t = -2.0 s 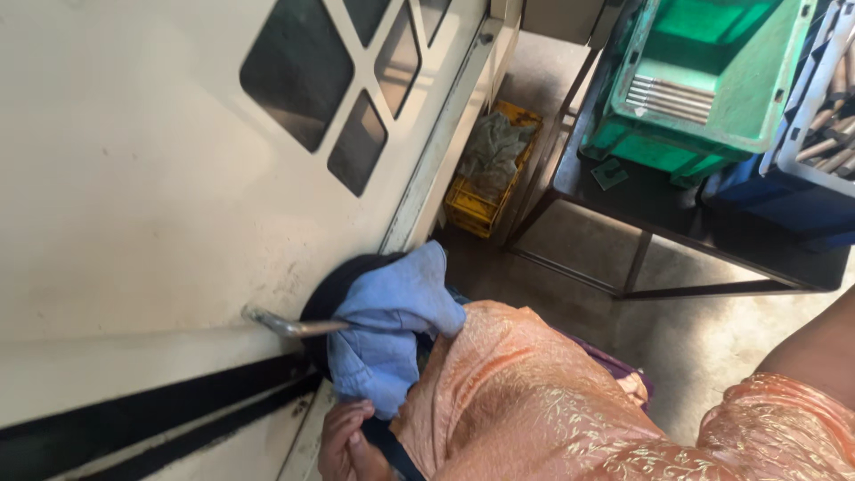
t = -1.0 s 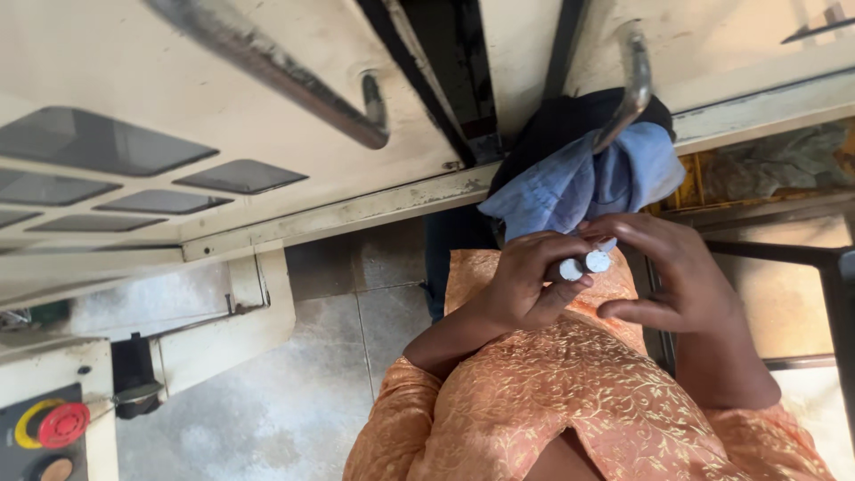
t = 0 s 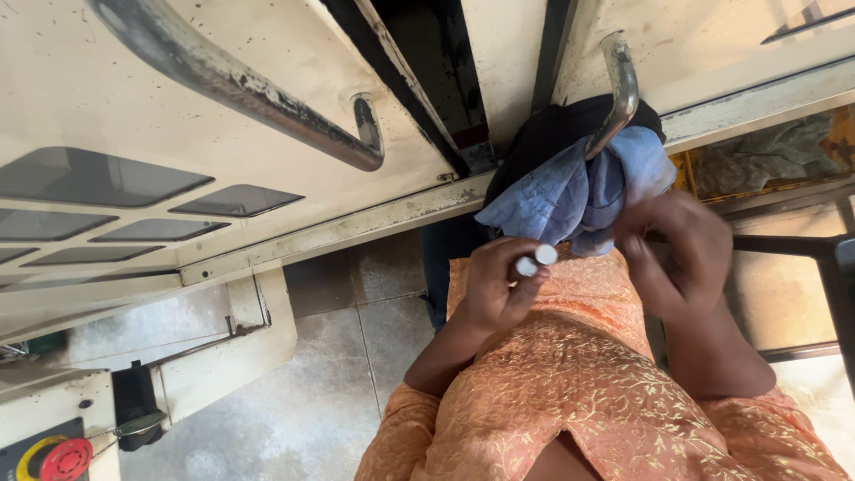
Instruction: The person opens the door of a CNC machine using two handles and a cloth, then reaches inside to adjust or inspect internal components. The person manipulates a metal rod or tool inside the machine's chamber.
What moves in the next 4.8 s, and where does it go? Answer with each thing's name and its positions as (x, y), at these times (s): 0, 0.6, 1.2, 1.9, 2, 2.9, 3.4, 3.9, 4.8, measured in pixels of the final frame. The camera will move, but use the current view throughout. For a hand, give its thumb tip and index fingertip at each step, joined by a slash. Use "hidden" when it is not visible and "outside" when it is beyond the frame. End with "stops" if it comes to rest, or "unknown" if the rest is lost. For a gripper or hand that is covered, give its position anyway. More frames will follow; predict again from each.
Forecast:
dark steel rod: (525, 267) (527, 263) (546, 262) (463, 264) (491, 253) (499, 269) (431, 247) (390, 230) (391, 176)
dark steel rod: (545, 255) (546, 252) (518, 257) (485, 263) (512, 253) (513, 274) (539, 229) hidden hidden
left hand: (550, 272)/(544, 245) (550, 274)/(545, 246) (564, 273)/(559, 245) (495, 280)/(512, 263) (517, 271)/(529, 251) (535, 258)/(495, 234) (444, 232)/(425, 196) (396, 205)/(391, 212) unknown
right hand: (619, 236)/(613, 203) (609, 260)/(606, 219) (584, 293)/(575, 251) (537, 304)/(536, 261) (514, 318)/(510, 260) (526, 307)/(533, 308) (527, 244)/(524, 240) (390, 158)/(392, 156) (386, 122)/(388, 119)

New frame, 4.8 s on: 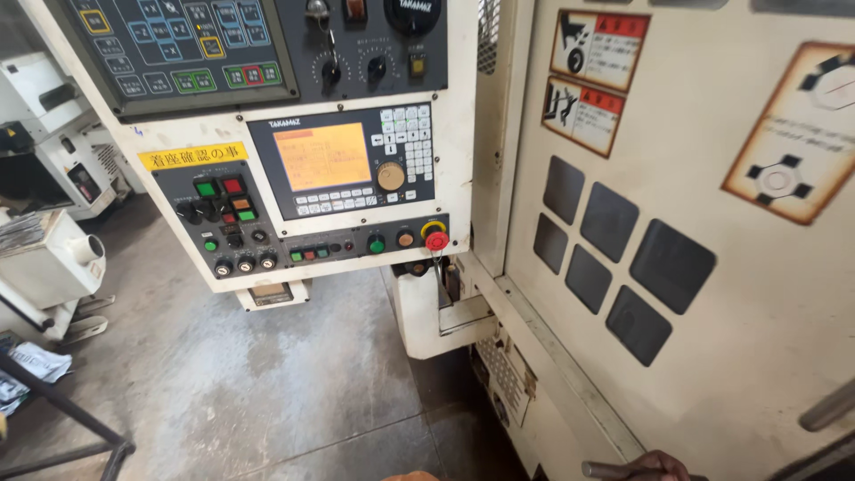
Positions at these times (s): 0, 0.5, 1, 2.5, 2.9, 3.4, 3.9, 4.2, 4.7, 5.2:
dark steel rod: (635, 473) (669, 471) (629, 465) outside outside outside outside outside outside (724, 474)
cream sliding door with warning labels: (701, 211) (701, 211) (701, 211) (742, 283) (744, 282) (735, 282) (735, 279) (732, 281) (731, 282) (721, 283)

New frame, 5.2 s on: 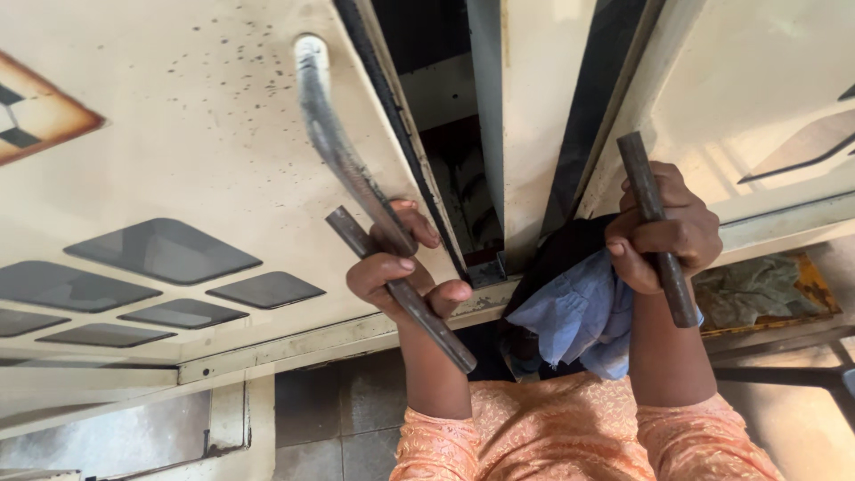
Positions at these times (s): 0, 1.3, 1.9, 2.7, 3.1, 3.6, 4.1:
dark steel rod: (401, 290) (377, 296) (373, 298) (380, 302) stops
dark steel rod: (657, 230) (632, 236) (632, 235) (626, 243) (591, 252) (572, 253) (574, 254)
cream sliding door with windows: (755, 100) (758, 98) (753, 107) (779, 86) (723, 89) stops
left hand: (473, 295)/(405, 260) (440, 297)/(376, 269) (440, 303)/(375, 274) (440, 299)/(370, 279) (441, 301)/(381, 272) (442, 289)/(378, 265) (446, 291)/(381, 270)
right hand: (608, 234)/(634, 242) (590, 239)/(610, 251) (588, 240)/(611, 252) (580, 246)/(605, 257) (546, 257)/(570, 266) (530, 258)/(553, 268) (532, 260)/(555, 269)

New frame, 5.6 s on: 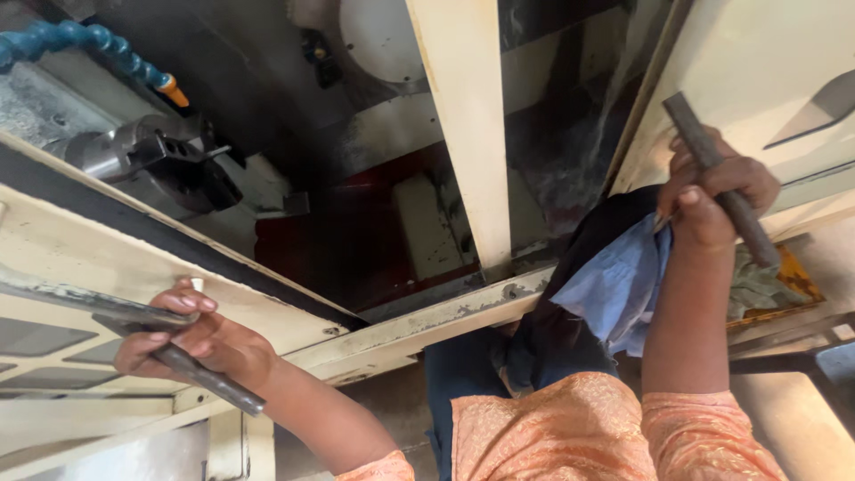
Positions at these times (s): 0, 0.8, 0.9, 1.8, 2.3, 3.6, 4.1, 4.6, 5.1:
dark steel rod: (180, 361) (416, 280) (418, 282) (433, 272) (455, 261) (475, 253) stops
dark steel rod: (721, 180) (847, 121) outside (826, 120) (822, 110) (818, 107) (823, 104) stops
cream sliding door with warning labels: (94, 294) (156, 306) stops
cream sliding door with windows: (768, 80) (849, 32) outside (811, 39) (814, 15) outside outside outside outside
left hand: (202, 352)/(163, 339) (433, 262)/(411, 268) (435, 263)/(410, 267) (447, 249)/(426, 256) (472, 241)/(448, 243) (493, 235)/(467, 248) (493, 232)/(467, 240) stops
right hand: (688, 187)/(707, 191) (813, 130)/(828, 126) (826, 130)/(837, 124) (795, 134)/(806, 127) (786, 131)/(798, 133) (770, 132)/(792, 124) (773, 123)/(790, 120) stops

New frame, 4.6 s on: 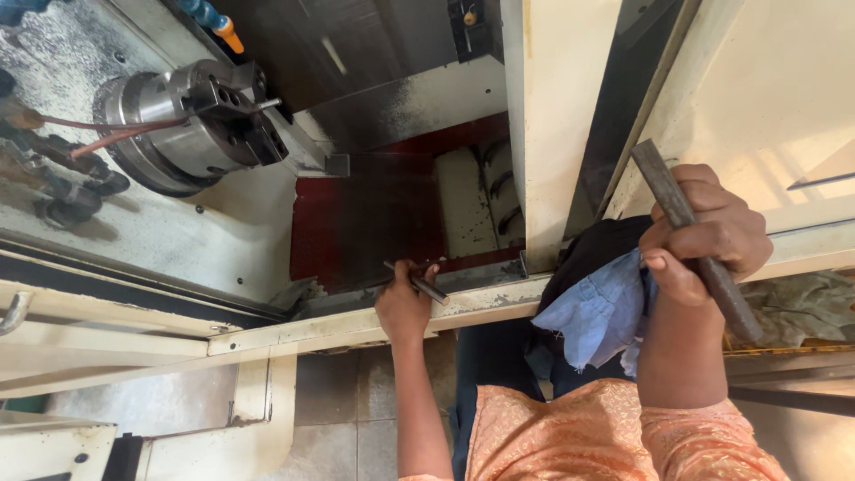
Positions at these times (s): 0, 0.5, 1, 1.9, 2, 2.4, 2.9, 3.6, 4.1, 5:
dark steel rod: (697, 242) (696, 243) (694, 245) (694, 242) (695, 243) (737, 258) (702, 244) (688, 249) stops
cream sliding door with windows: (768, 107) (769, 105) (769, 98) (723, 136) (706, 153) (674, 201) (691, 169) (728, 148) (730, 147) (739, 137)
right hand: (645, 248)/(672, 245) (643, 251)/(668, 248) (644, 253)/(667, 249) (644, 264)/(673, 259) (648, 265)/(673, 259) (694, 284)/(682, 265) (652, 273)/(670, 272) (635, 270)/(662, 265) (632, 264)/(661, 258) (631, 267)/(657, 260)

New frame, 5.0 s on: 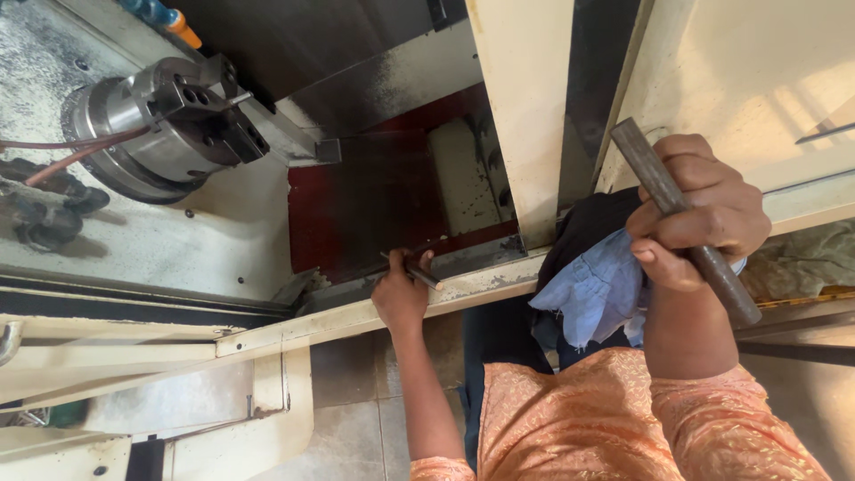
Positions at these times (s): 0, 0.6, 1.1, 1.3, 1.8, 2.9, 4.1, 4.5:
cream sliding door with windows: (748, 87) (747, 83) (770, 66) (766, 69) (767, 71) (764, 71) (756, 76) (757, 72)

